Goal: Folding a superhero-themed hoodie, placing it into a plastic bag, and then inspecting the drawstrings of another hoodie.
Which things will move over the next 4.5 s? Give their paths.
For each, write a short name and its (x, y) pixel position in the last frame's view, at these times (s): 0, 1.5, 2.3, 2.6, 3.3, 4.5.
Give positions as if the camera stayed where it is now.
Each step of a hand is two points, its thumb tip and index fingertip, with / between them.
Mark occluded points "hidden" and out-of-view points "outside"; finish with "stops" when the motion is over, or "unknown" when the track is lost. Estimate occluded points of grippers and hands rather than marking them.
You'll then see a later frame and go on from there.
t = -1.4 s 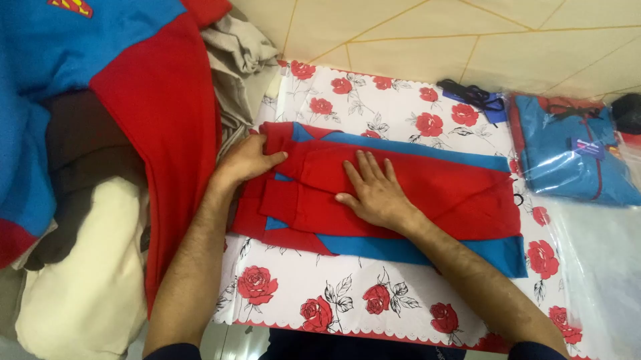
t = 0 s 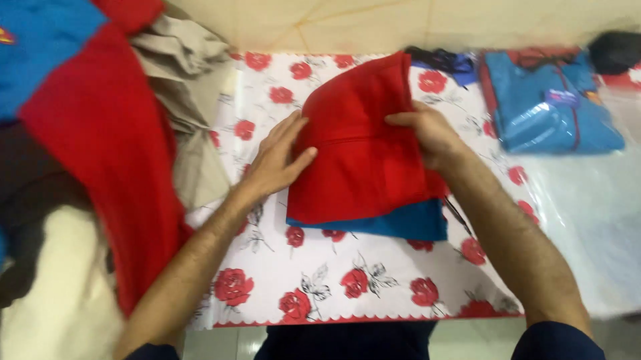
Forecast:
red and blue superhero hoodie: (363, 160) (376, 173) (358, 157) (364, 154) (364, 156) (370, 156)
left hand: (313, 152)/(307, 120) (399, 191)/(393, 153) (361, 102)/(357, 85) (358, 104)/(354, 90) (320, 159)/(304, 133) (324, 189)/(329, 150)
right hand: (378, 116)/(382, 101) (398, 143)/(392, 126) (384, 132)/(402, 111) (369, 108)/(380, 92) (407, 167)/(424, 143) (413, 190)/(405, 161)

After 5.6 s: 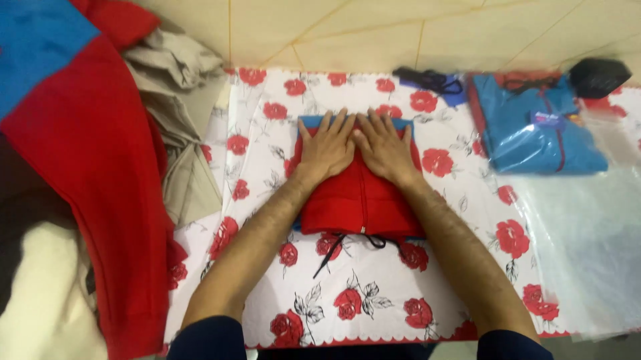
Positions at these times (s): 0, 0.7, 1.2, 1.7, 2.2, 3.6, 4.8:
red and blue superhero hoodie: (361, 177) (360, 179) (358, 179) (360, 181) (360, 181) (393, 221) (360, 211)
left hand: (352, 138)/(355, 118) (357, 174)/(349, 145) (353, 174)/(348, 151) (368, 221)/(362, 187) (346, 251)/(355, 208) (343, 217)/(366, 173) (344, 157)/(336, 135)
right hand: (356, 133)/(359, 118) (364, 168)/(368, 147) (364, 171)/(370, 148) (366, 203)/(371, 177) (369, 233)/(371, 199) (467, 226)/(449, 182) (385, 137)/(382, 119)

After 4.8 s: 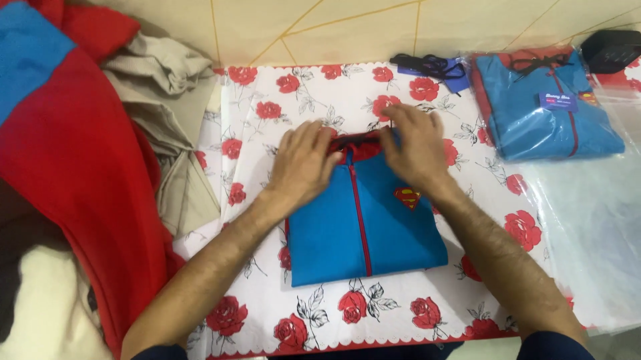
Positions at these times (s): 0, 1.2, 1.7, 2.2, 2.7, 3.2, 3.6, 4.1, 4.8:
red and blue superhero hoodie: (361, 210) (357, 206) (359, 204) (357, 206) (359, 205) (354, 204) (350, 178) (356, 184) (363, 190)
left hand: (341, 155)/(331, 132) (360, 199)/(349, 166) (359, 197)/(349, 167) (362, 251)/(350, 209) (416, 282)/(419, 240) (417, 279)/(416, 242) (369, 259)/(357, 244) (333, 217)/(319, 213) (321, 185)/(317, 168)
right hand: (383, 131)/(379, 112) (362, 193)/(357, 167) (363, 191)/(357, 166) (371, 230)/(368, 199) (356, 173)/(352, 161) (325, 154)/(314, 149) (367, 136)/(373, 137) (396, 164)/(407, 167) (391, 224)/(409, 230)

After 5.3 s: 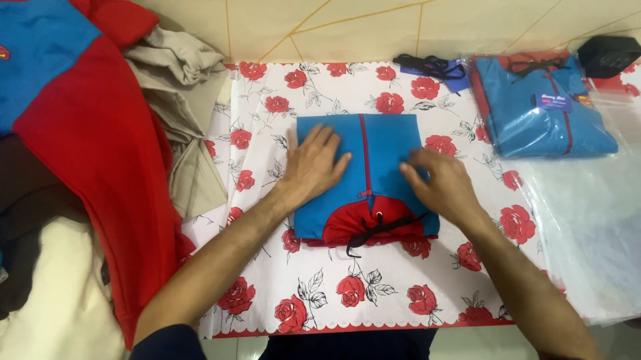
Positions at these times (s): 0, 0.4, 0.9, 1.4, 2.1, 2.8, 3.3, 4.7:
left hand: (351, 155)/(340, 141) (359, 131)/(351, 114) (357, 157)/(346, 131) (359, 182)/(348, 151) (370, 200)/(365, 170) (369, 202)/(363, 169) (362, 163)/(364, 138) (358, 127)/(352, 114)
right hand: (400, 166)/(406, 171) (366, 131)/(376, 115) (373, 152)/(379, 130) (378, 169)/(383, 146) (375, 189)/(378, 163) (375, 202)/(376, 171) (366, 164)/(369, 138) (362, 128)/(363, 114)

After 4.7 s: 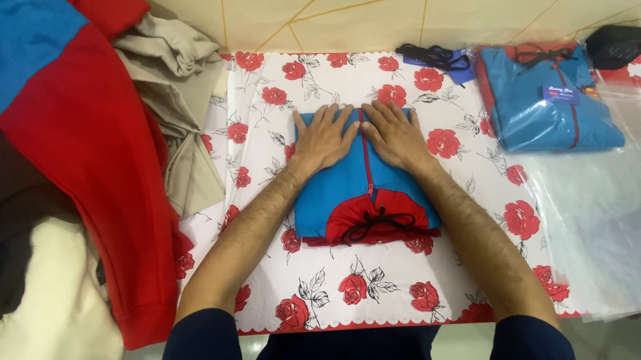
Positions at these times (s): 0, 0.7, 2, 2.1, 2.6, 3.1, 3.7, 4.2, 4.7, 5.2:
clear plastic bag: hidden hidden hidden hidden hidden outside outside outside outside (628, 264)
left hand: (357, 122)/(351, 108) (364, 181)/(357, 151) (365, 206)/(361, 172) (365, 206)/(361, 172) (365, 207)/(361, 173) (364, 208)/(359, 174) (365, 207)/(360, 174) (365, 209)/(370, 179) stops
right hand: (362, 123)/(363, 109) (378, 177)/(376, 152) (375, 202)/(376, 173) (375, 201)/(375, 173) (378, 204)/(377, 175) (378, 205)/(377, 176) (382, 206)/(380, 180) (547, 175)/(563, 154) (565, 191)/(563, 189) (497, 195)/(501, 192)

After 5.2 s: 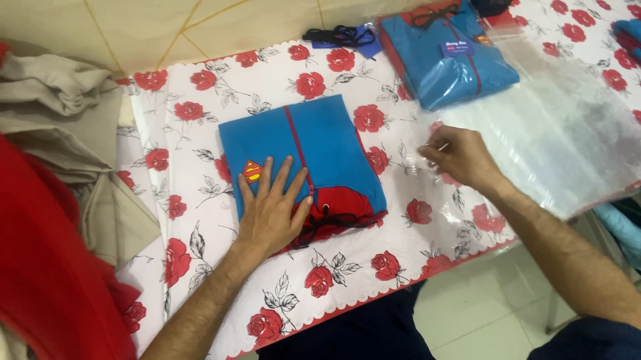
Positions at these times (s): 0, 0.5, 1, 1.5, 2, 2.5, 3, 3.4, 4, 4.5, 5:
red and blue superhero hoodie: (301, 168) (300, 170) (304, 174) (304, 174) (304, 174) (304, 174) (307, 174) (308, 173) (322, 175) (356, 169) (345, 164)
clear plastic bag: (491, 190) (503, 197) (423, 206) (403, 187) (297, 153) (288, 153) (263, 138) (229, 127) (236, 118) (233, 131) (252, 122)
left hand: (310, 199)/(307, 170) (308, 198)/(304, 170) (335, 214)/(325, 185) (301, 199)/(306, 192) (197, 134)/(194, 107) (271, 172)/(256, 141) (296, 174)/(282, 145) (244, 157)/(234, 128) (268, 174)/(246, 139) (284, 180)/(273, 185) (301, 196)/(288, 163)
right hand: (424, 152)/(428, 149) (425, 159)/(417, 155) (362, 141)/(356, 136) (327, 133)/(328, 129) (311, 198)/(298, 173) (296, 152)/(282, 136) (293, 154)/(284, 132) (343, 131)/(348, 108) (361, 151)/(356, 123) (369, 145)/(374, 107) (353, 146)/(356, 131)

